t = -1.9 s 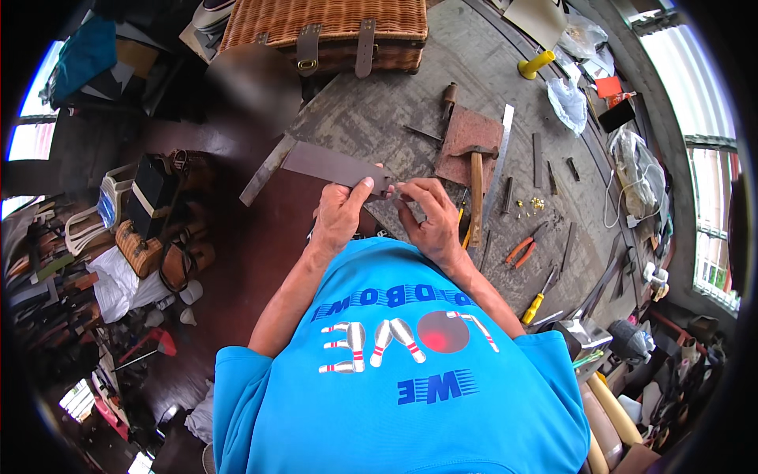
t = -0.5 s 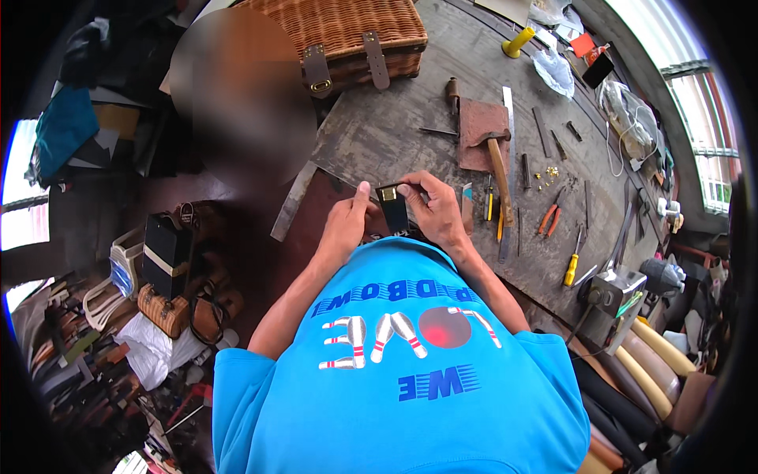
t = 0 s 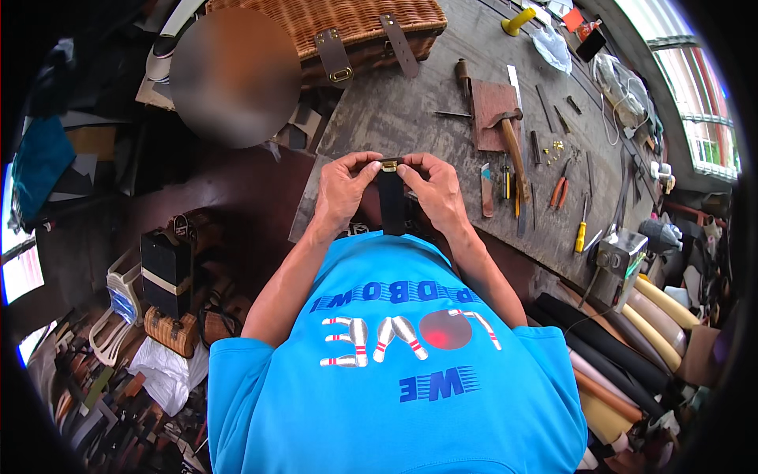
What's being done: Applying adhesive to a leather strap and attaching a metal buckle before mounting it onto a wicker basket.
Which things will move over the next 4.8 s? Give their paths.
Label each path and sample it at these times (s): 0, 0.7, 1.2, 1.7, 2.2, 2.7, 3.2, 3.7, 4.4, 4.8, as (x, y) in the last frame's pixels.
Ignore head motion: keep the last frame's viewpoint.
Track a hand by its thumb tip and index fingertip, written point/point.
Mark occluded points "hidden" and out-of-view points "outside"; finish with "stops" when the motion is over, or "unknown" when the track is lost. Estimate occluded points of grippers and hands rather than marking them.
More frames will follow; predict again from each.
brown leather strap with brass clasp: (391, 193) (382, 211) (383, 212) (374, 206) (377, 179) (350, 107) (344, 102) (328, 79) (339, 79) (336, 76)
leather flap with oval brass plate: (333, 56) (333, 56) (333, 56) (333, 56) (333, 56) (333, 59) (329, 61) (320, 55) (316, 51) (309, 56)
left hand: (379, 164)/(383, 160) (370, 178)/(373, 177) (372, 187)/(375, 178) (356, 179)/(359, 171) (323, 156)/(325, 138) (328, 64)/(341, 57) (324, 67)/(341, 46) (313, 62)/(348, 14) (308, 61)/(343, 11) (305, 64)/(323, 8)
right hand: (403, 168)/(402, 166) (392, 180)/(395, 175) (390, 184)/(390, 180) (369, 191)/(379, 167) (370, 198)/(387, 175) (348, 112)/(359, 93) (347, 107)/(348, 93) (335, 93)/(345, 87) (341, 92)/(354, 84) (334, 83)/(347, 79)

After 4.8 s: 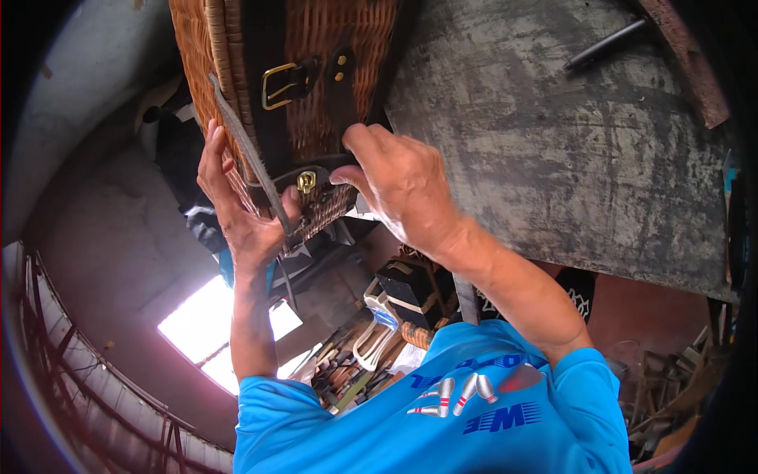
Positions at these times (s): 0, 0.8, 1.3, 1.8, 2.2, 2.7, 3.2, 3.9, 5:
brown leather strap with brass clasp: (335, 167) (355, 171) (350, 169) (329, 169) (330, 166) (332, 157) (328, 153) (326, 149) (328, 155)
leather flap with oval brass plate: (282, 187) (280, 191) (277, 189) (269, 193) (264, 192) (259, 186) (253, 178) (251, 172) (274, 201)
left hand: (296, 187)/(223, 136) (290, 193)/(221, 131) (287, 189)/(219, 133) (292, 191)/(214, 142) (284, 188)/(211, 139) (279, 187)/(210, 128) (276, 178)/(211, 123) (277, 174)/(210, 117) (317, 247)/(271, 182)
right hand: (349, 171)/(356, 152) (333, 195)/(319, 160) (327, 185)/(312, 139) (331, 185)/(331, 152) (332, 179)/(334, 143) (340, 164)/(349, 139) (332, 160)/(348, 138) (328, 154)/(346, 125) (338, 163)/(357, 135)

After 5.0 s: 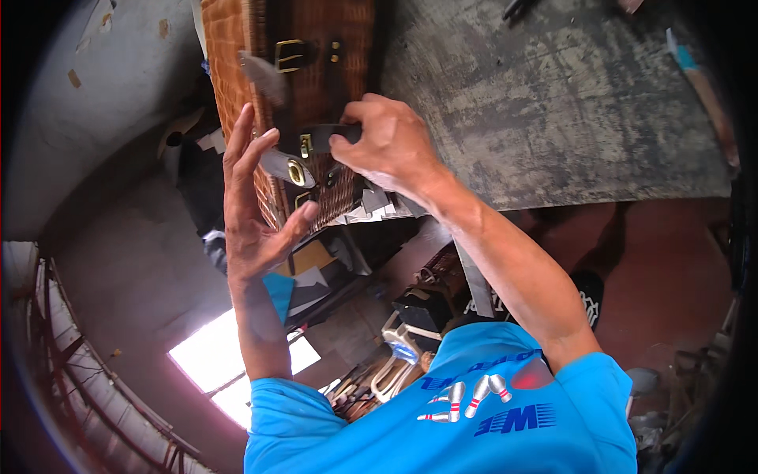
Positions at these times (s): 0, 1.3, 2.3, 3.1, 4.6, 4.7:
brown leather strap with brass clasp: (330, 136) (615, 165) (615, 162) (606, 153) (603, 152) (609, 136)
left hand: (315, 197)/(278, 129) (599, 178)/(591, 146) (600, 195)/(587, 149) (590, 186)/(581, 141) (614, 144)/(588, 116) (623, 145)/(591, 118)
right hand: (338, 140)/(355, 120) (622, 165)/(634, 160) (616, 161)/(634, 156) (607, 161)/(622, 159) (638, 198)/(627, 162) (690, 122)/(682, 110)

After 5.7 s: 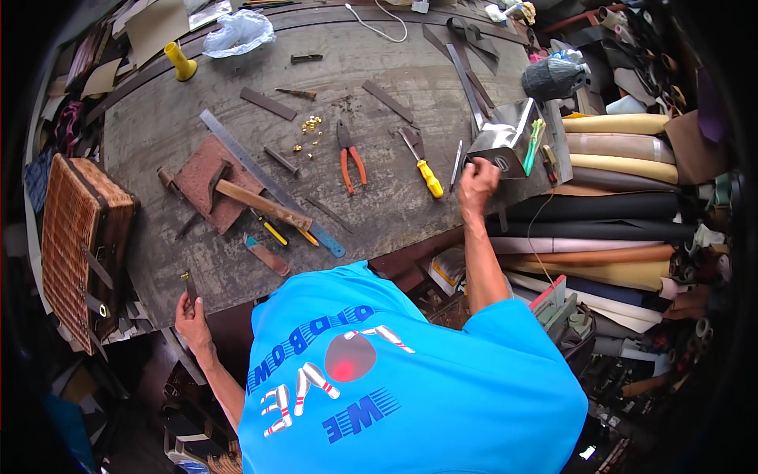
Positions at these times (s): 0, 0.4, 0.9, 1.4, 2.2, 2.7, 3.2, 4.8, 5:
brown leather strap with brass clasp: (191, 290) (185, 291) (185, 296) (188, 298) (193, 284) (191, 292) (199, 286) (202, 269) (203, 269)
square metal tin with green brush: (506, 140) (504, 143) (527, 150) (517, 159) (509, 157) stops
long plain steel ruler: (465, 85) (465, 85) (465, 85) (465, 85) (486, 189) (490, 241) (484, 232) (271, 290) (272, 288)
left hand: (198, 298)/(188, 290) (195, 299)/(186, 293) (194, 302)/(185, 296) (198, 306)/(190, 300) (204, 291)/(174, 282) (200, 302)/(170, 286) (206, 296)/(192, 285) (211, 287)/(197, 272) (211, 287)/(198, 272)
right hand: (472, 165)/(477, 161) (499, 145)/(531, 138) (530, 184)/(551, 158) (512, 168)/(543, 162) (505, 222)/(509, 215) (479, 284)/(487, 279) (468, 257)/(477, 253) (336, 333)/(343, 327) (336, 332)/(342, 325)

